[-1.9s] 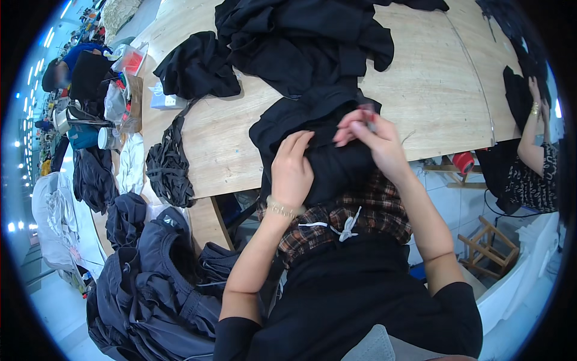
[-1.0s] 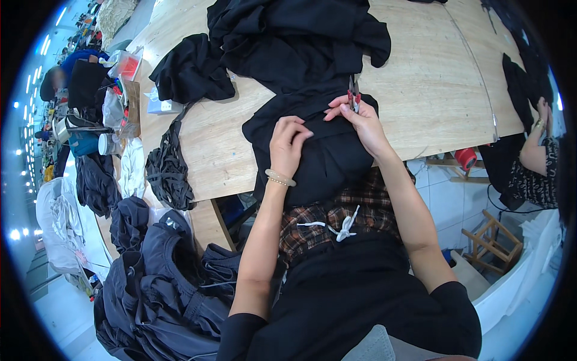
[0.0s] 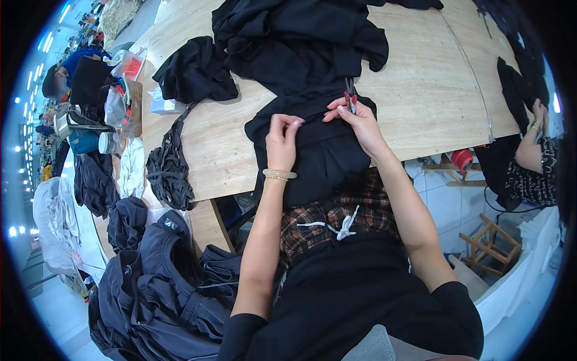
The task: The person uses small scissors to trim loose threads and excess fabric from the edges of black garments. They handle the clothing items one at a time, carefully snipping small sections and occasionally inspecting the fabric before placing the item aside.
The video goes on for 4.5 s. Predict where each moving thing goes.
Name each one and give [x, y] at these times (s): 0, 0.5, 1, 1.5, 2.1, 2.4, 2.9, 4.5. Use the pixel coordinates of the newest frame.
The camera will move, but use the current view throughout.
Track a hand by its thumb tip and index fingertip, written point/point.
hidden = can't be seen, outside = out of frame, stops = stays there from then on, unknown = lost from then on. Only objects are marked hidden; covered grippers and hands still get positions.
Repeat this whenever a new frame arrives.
red-handled thread snips: [350, 97] [338, 91] [339, 87] [337, 121] [328, 122] [324, 122] [327, 124] [339, 127]
left hand: [297, 121]/[296, 122] [306, 127]/[301, 130] [305, 126]/[301, 129] [304, 124]/[304, 124] [305, 123]/[302, 124] [306, 124]/[303, 124] [306, 124]/[303, 125] [312, 135]/[308, 133]
right hand: [340, 106]/[331, 108] [327, 99]/[319, 101] [343, 90]/[333, 102] [336, 126]/[340, 118] [330, 126]/[333, 119] [329, 126]/[330, 119] [331, 128]/[334, 121] [334, 135]/[343, 125]

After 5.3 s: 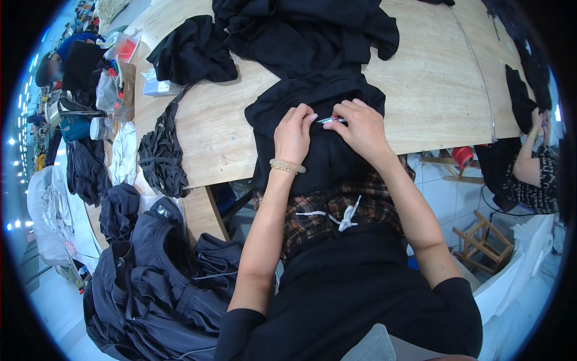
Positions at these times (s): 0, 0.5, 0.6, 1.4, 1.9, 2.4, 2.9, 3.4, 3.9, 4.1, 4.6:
red-handled thread snips: [334, 119] [342, 116] [343, 117] [336, 122] [333, 120] [343, 110] [339, 115] [337, 118] [338, 118] [331, 118] [340, 108]
right hand: [328, 125]/[340, 118] [335, 123]/[348, 116] [337, 123]/[349, 116] [330, 129]/[340, 120] [326, 125]/[338, 118] [335, 116]/[349, 111] [334, 123]/[345, 113] [331, 125]/[343, 115] [331, 125]/[343, 116] [326, 126]/[338, 117] [330, 115]/[343, 107]

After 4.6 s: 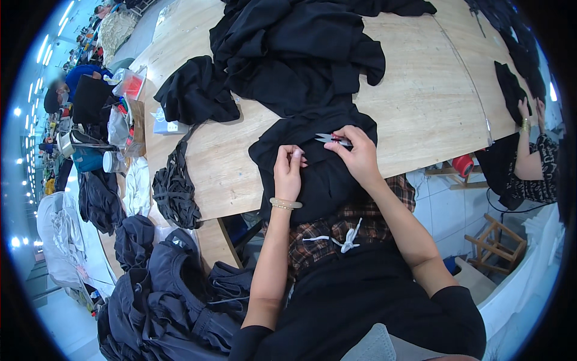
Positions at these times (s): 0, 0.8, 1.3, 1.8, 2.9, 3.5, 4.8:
red-handled thread snips: [334, 139] [338, 142] [337, 147] [329, 152] [333, 146] [328, 154] [329, 149]
right hand: [326, 146]/[338, 137] [332, 150]/[342, 139] [332, 156]/[341, 144] [327, 159]/[334, 149] [327, 152]/[335, 144] [330, 160]/[330, 147] [325, 156]/[332, 146]

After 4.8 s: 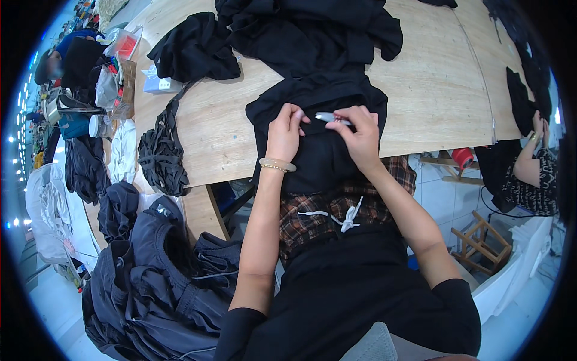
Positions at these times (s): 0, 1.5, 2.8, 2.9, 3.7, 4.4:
red-handled thread snips: [335, 118] [352, 105] [356, 98] [357, 99] [335, 127] [337, 112]
left hand: [302, 113]/[302, 117] [308, 122]/[305, 122] [324, 130]/[319, 125] [335, 150]/[331, 149] [307, 136]/[313, 140] [319, 137]/[313, 128]
right hand: [330, 124]/[339, 116] [344, 107]/[352, 103] [351, 101]/[353, 100] [352, 101]/[354, 101] [326, 138]/[332, 118] [318, 118]/[331, 126]

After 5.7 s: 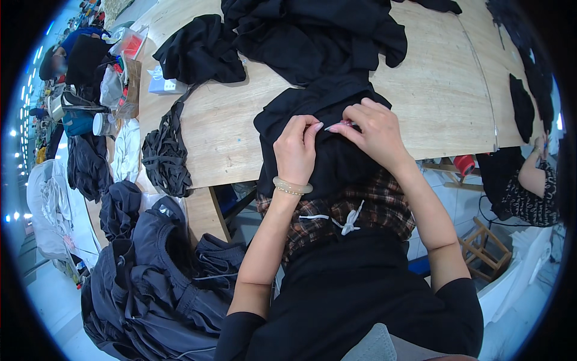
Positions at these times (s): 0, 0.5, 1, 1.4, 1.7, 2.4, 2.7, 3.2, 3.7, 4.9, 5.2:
red-handled thread snips: [341, 125] [336, 124] [362, 112] [330, 144] [353, 134] [363, 122] [368, 116] [349, 137] [339, 136] [378, 105] [370, 145]
left hand: [316, 124]/[314, 123] [316, 123]/[314, 123] [326, 150]/[334, 152] [303, 140]/[319, 143] [304, 141]/[317, 138] [297, 142]/[311, 144] [310, 152]/[311, 159] [314, 137]/[312, 137] [314, 134]/[311, 136] [312, 142]/[322, 144] [315, 143]/[315, 133]
right hand: [334, 132]/[352, 123] [328, 130]/[343, 121] [357, 112]/[364, 111] [332, 142]/[321, 125] [335, 136]/[334, 135] [329, 135]/[331, 132] [357, 120]/[362, 116] [345, 144]/[354, 133] [334, 143]/[344, 134] [364, 104]/[370, 115] [345, 141]/[340, 121]

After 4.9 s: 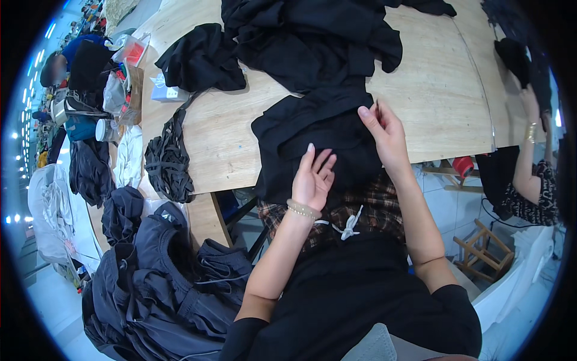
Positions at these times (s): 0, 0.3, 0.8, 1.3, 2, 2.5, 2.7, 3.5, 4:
red-handled thread snips: [375, 110] [367, 149] [386, 123] [321, 147] [325, 126] [314, 133] [312, 133] [314, 131] [319, 138]
black garment: [317, 146] [322, 145] [331, 154] [313, 158] [307, 161] [307, 161] [307, 161] [312, 158] [312, 159]
left hand: [311, 148]/[321, 150] [315, 148]/[314, 139] [322, 161]/[321, 148] [296, 156]/[273, 140] [270, 141]/[276, 138] [275, 139]/[282, 137] [277, 139]/[283, 136] [288, 152]/[278, 130] [282, 152]/[282, 149]
right hand: [362, 110]/[367, 120] [343, 146]/[338, 127] [355, 134]/[364, 122] [309, 138]/[320, 134] [317, 140]/[326, 122] [307, 149]/[319, 130] [307, 149]/[318, 130] [300, 145]/[298, 144] [303, 150]/[306, 148]

